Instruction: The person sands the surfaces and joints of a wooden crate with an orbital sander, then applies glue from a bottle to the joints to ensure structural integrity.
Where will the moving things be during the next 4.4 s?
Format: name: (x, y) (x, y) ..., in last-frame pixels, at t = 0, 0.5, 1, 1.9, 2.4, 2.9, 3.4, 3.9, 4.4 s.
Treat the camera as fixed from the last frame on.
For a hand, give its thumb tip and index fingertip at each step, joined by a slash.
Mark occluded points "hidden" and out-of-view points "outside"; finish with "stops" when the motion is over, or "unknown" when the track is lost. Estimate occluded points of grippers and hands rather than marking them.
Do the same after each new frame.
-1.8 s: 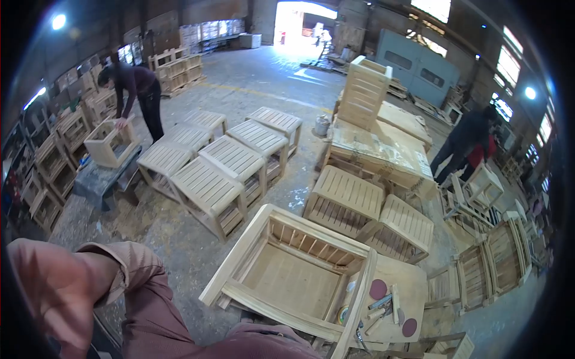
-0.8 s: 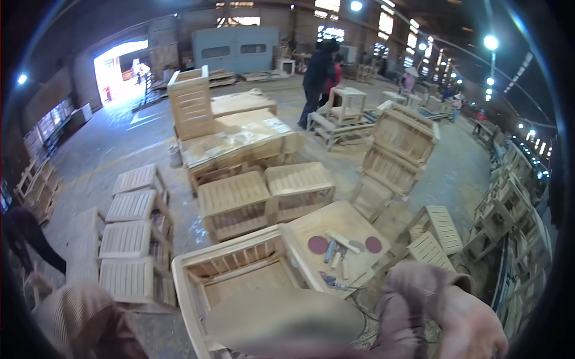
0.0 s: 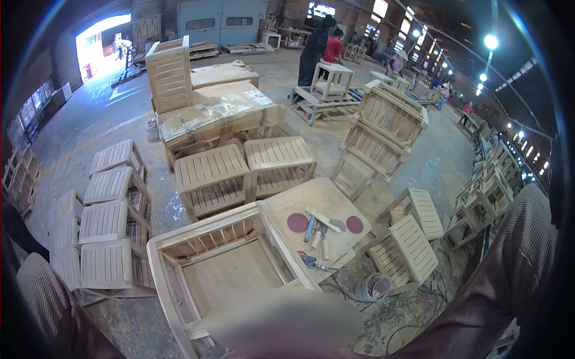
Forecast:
slatted wooden crate frame: (226, 274) (226, 274) (226, 274) (237, 264) (225, 270) stops
orbital sander with yellow-green pad: hidden hidden hidden (303, 242) (311, 248) (344, 275) (323, 281) (290, 320) (292, 308)
small white glue bottle: (274, 239) (274, 239) (274, 239) (274, 239) (274, 236) (251, 252) (213, 278) (174, 295) (175, 294)
left hand: (120, 243)/(125, 178) (204, 252)/(214, 223) unknown

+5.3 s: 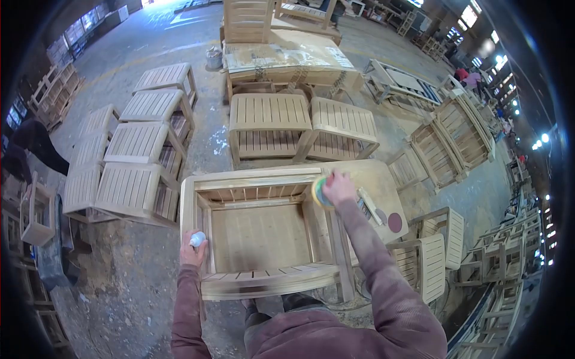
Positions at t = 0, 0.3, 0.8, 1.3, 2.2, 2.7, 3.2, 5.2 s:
orbital sander with yellow-green pad: (325, 190) (319, 165) (234, 162) (235, 159) (273, 165) (166, 268) (223, 287) (325, 250)
small white glue bottle: (198, 239) (195, 237) (192, 235) (193, 235) (191, 235) (139, 305) (166, 278) (185, 261)
left hand: (205, 242)/(196, 231) (204, 239)/(193, 228) (201, 238)/(191, 228) (202, 241)/(193, 231) (198, 236)/(189, 228) (145, 298)/(141, 299) (172, 270)/(168, 267) (184, 264)/(174, 261)
right hand: (327, 183)/(334, 175) (321, 155)/(329, 147) (234, 152)/(240, 142) (233, 151)/(238, 144) (273, 154)/(279, 145) (167, 266)/(163, 258) (222, 295)/(218, 285) (330, 247)/(334, 241)

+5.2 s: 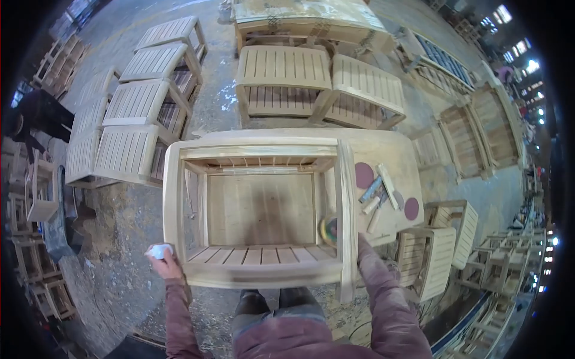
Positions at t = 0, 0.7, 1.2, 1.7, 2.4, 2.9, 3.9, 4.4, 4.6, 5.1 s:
orbital sander with yellow-green pad: (332, 231) (320, 218) (326, 190) (369, 189) (206, 214) (193, 198) (329, 236) (356, 214) (353, 157) (167, 145)
small white glue bottle: (160, 251) (161, 251) (161, 252) (157, 251) (161, 256) (158, 254) (158, 251) (158, 228) stops
left hand: (165, 248)/(155, 243) (164, 248)/(158, 246) (164, 248)/(156, 246) (162, 248)/(151, 245) (167, 252)/(160, 248) (165, 250)/(156, 248) (166, 249)/(156, 245) (167, 224)/(147, 223) stops
right hand: (339, 228)/(344, 222) (319, 224)/(317, 217) (324, 192)/(325, 186) (366, 194)/(374, 185) (199, 222)/(195, 212) (194, 197)/(196, 194) (329, 246)/(342, 218) (358, 215)/(372, 196) (355, 149)/(363, 138) (166, 142)/(169, 129)

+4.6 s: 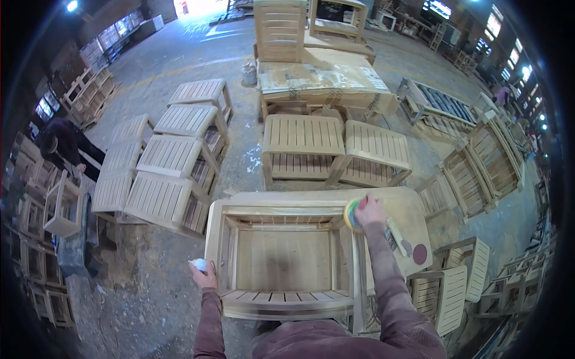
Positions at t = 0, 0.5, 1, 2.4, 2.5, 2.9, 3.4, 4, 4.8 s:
slatted wooden crate frame: (286, 258) (278, 260) (264, 255) (276, 265) (278, 262) (286, 257) (286, 266) (296, 274) (268, 278)
orbital sander with yellow-green pad: (358, 214) (216, 202) (306, 197) (306, 316) (327, 315) (348, 204) (360, 294) (335, 327) (252, 325)
small white glue bottle: (199, 265) (202, 264) (202, 265) (200, 265) (198, 265) (201, 264) (200, 262) (230, 291) (203, 291)
left hand: (209, 262)/(191, 261) (210, 263)/(193, 260) (209, 263)/(200, 261) (207, 266)/(200, 259) (207, 266)/(199, 259) (208, 262)/(196, 257) (209, 262)/(197, 258) (240, 294)/(232, 285) (210, 293)/(202, 286)
right hand: (359, 208)/(365, 199) (215, 199)/(218, 189) (304, 185)/(313, 178) (304, 323)/(308, 310) (322, 321)/(328, 308) (352, 197)/(357, 191) (361, 295)/(372, 284) (333, 324)/(342, 318) (251, 325)/(253, 317)

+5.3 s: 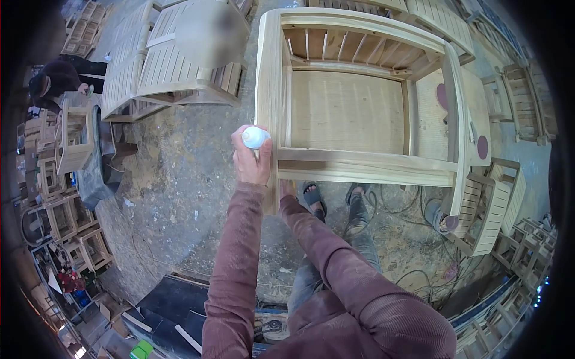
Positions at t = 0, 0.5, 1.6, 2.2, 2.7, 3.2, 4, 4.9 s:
slatted wooden crate frame: (359, 103) (363, 104) (365, 108) (361, 108) (361, 108) (362, 108) (367, 108) (375, 113)
orbital sander with yellow-green pad: (286, 188) (288, 188) (285, 188) (289, 187) (292, 187) (289, 194) (282, 189) (320, 207)
small white glue bottle: (255, 137) (253, 140) (252, 147) stops
left hand: (268, 136)/(252, 127) (269, 140)/(251, 129) (267, 148)/(251, 139) (266, 149)/(251, 138) (268, 152)/(252, 143) (268, 152)/(252, 142) (269, 150)/(255, 141) (267, 148)/(251, 138)
right hand: (271, 186)/(272, 176) (273, 188)/(274, 177) (266, 180)/(266, 175) (276, 185)/(277, 175) (278, 188)/(279, 175) (278, 207)/(276, 193) (275, 193)/(275, 179) (309, 210)/(313, 196)

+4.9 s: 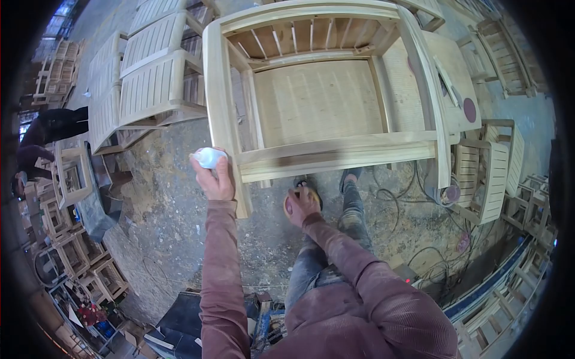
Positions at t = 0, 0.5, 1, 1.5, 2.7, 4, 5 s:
slatted wooden crate frame: (323, 97) (344, 92) (360, 95) (374, 76) (383, 59) (437, 64) hidden
orbital sander with yellow-green pad: (301, 202) (347, 195) (355, 177) (373, 201) (503, 226) (543, 224) hidden
small white glue bottle: (208, 158) (210, 157) (211, 158) (297, 136) (512, 235) hidden hidden
left hand: (221, 155)/(206, 149) (222, 157)/(212, 150) (223, 156)/(213, 149) (304, 142)/(294, 121) (451, 99)/(421, 67) (348, 19)/outside unknown
right hand: (291, 207)/(292, 193) (338, 199)/(340, 183) (344, 167)/(344, 158) (373, 215)/(382, 191) (496, 238)/(509, 223) unknown

